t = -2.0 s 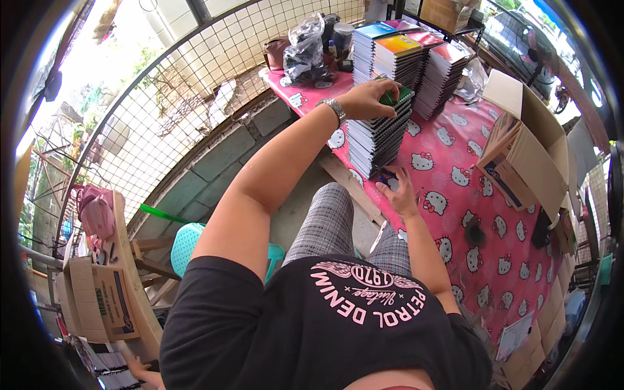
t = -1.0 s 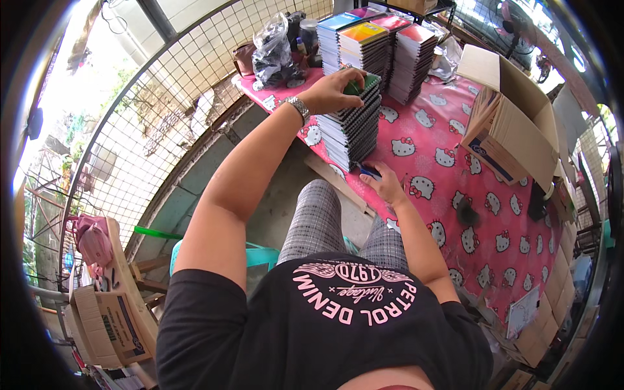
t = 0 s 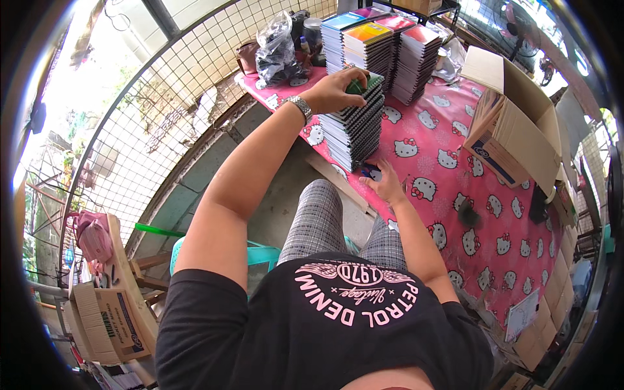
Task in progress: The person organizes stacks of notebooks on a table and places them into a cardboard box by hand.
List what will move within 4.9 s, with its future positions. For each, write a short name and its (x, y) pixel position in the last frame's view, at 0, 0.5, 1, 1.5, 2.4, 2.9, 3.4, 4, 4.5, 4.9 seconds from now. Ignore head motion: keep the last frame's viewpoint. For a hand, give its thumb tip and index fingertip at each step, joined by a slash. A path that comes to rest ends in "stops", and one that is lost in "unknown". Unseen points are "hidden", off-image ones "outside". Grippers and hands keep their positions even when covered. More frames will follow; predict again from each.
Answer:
blue-handled pliers: (370, 172) (368, 172) (368, 178) (362, 176) (362, 176) (355, 171) stops
left hand: (363, 104)/(363, 88) (365, 104)/(364, 87) (372, 108)/(372, 90) (376, 108)/(373, 83) (353, 155)/(354, 155) (345, 150)/(349, 154) (334, 160)/(351, 157) (337, 158)/(348, 155) stops
right hand: (362, 178)/(370, 162) (360, 177)/(369, 164) (358, 184)/(367, 167) (355, 184)/(367, 167) (355, 183)/(365, 168) (351, 180)/(360, 165) stops

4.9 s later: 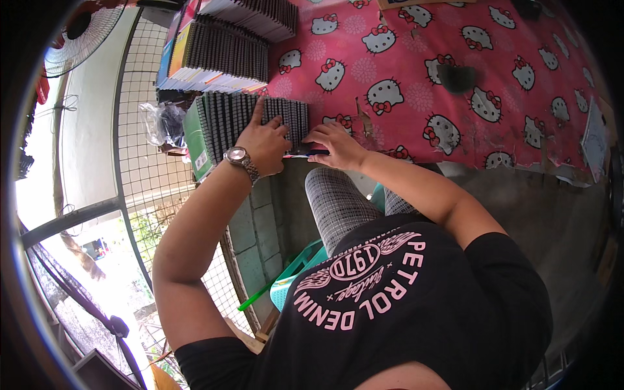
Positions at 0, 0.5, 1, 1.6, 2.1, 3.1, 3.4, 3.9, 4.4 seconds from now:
left hand: (277, 167)/(282, 149) (275, 161)/(289, 144) (274, 163)/(284, 150) (275, 163)/(285, 148) (274, 162)/(289, 146) (279, 155)/(290, 145) (281, 157)/(293, 145) (285, 156)/(294, 146) (291, 152)/(295, 145)

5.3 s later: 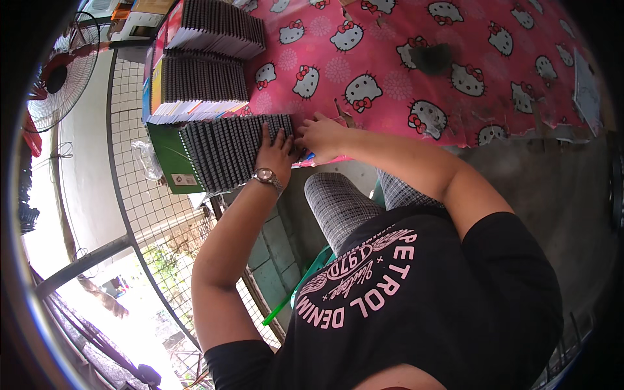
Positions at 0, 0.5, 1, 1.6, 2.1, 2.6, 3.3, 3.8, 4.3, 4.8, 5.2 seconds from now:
stack of green spiral notebooks: (226, 152) (226, 152) (226, 152) (226, 152) (226, 152) (245, 135) (256, 106) (263, 96) (262, 101) (273, 104) (266, 109)
blue-handled pliers: (306, 155) (307, 153) (309, 154) (311, 156) (309, 146) (347, 106) stops
left hand: (288, 161)/(298, 147) (291, 160)/(299, 147) (288, 159)/(296, 150) (292, 158)/(294, 151) (259, 138)/(245, 111) (222, 155)/(235, 137) (262, 137)/(277, 125) (265, 132)/(284, 114) (256, 138)/(268, 119) (246, 115)/(267, 109) (266, 155)/(279, 146)
right hand: (315, 159)/(304, 144) (317, 159)/(308, 143) (309, 159)/(312, 153) (320, 164)/(307, 146) (317, 151)/(317, 135) (296, 105)/(296, 106) (282, 96)/(279, 97) (281, 99)/(278, 98) (287, 100)/(282, 97) (315, 122)/(319, 113) (293, 102)/(287, 107)

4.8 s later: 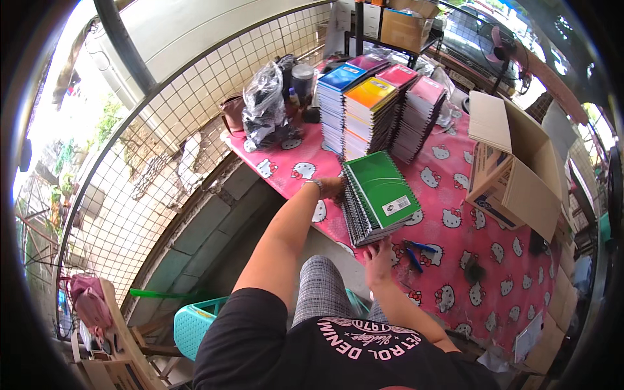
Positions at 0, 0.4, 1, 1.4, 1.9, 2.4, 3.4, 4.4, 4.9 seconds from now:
stack of green spiral notebooks: (376, 198) (373, 196) (365, 189) (381, 193) (374, 186) (348, 179) (384, 195) stops
blue-handled pliers: (416, 253) (416, 253) (416, 253) (416, 253) (416, 253) (416, 253) (416, 214) (409, 222) (403, 223)
left hand: (345, 175)/(353, 188) (326, 214)/(337, 220) (312, 190)/(320, 182) (377, 155)/(376, 141) (344, 150)/(361, 159) (343, 201)/(354, 192) (375, 214)/(360, 216) (363, 215)/(365, 224) (370, 218)/(368, 227)
right hand: (387, 239)/(385, 234) (389, 213)/(377, 209) (418, 163)/(400, 160) (415, 169)/(435, 160) (413, 186)/(420, 185) (367, 226)/(376, 209) (412, 219)/(417, 202) (414, 213)/(411, 201) (407, 217)/(406, 210)

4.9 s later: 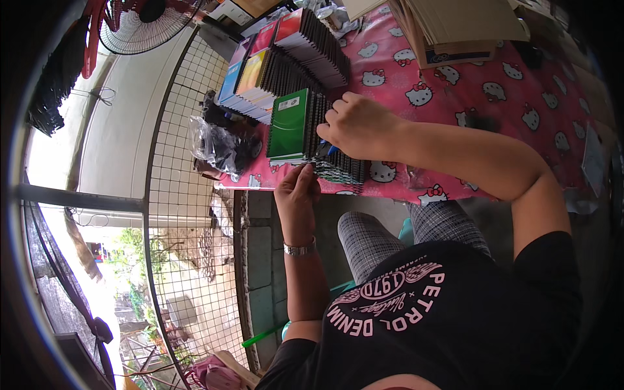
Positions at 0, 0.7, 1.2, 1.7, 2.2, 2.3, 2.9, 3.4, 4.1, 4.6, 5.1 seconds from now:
blue-handled pliers: (330, 147) (337, 144) (334, 141) (337, 142) (346, 142) (341, 145) (336, 149) (336, 153) (350, 149) (353, 149) (355, 154)
left hand: (306, 164)/(314, 172) (318, 165)/(315, 166) (314, 167)/(314, 168) (314, 168)/(314, 167) (311, 170)/(311, 168) (315, 170)/(313, 167) (317, 169)/(315, 167) (319, 170)/(317, 170) (316, 173)/(313, 173) (322, 173)/(316, 173) (328, 175)/(319, 173)
right hand: (338, 137)/(336, 132) (342, 135)/(333, 127) (346, 144)/(334, 125) (345, 142)/(337, 128) (347, 130)/(342, 126) (345, 134)/(338, 128) (349, 146)/(345, 138) (345, 143)/(346, 139) (352, 136)/(353, 133) (354, 137)/(354, 133) (357, 143)/(355, 138)

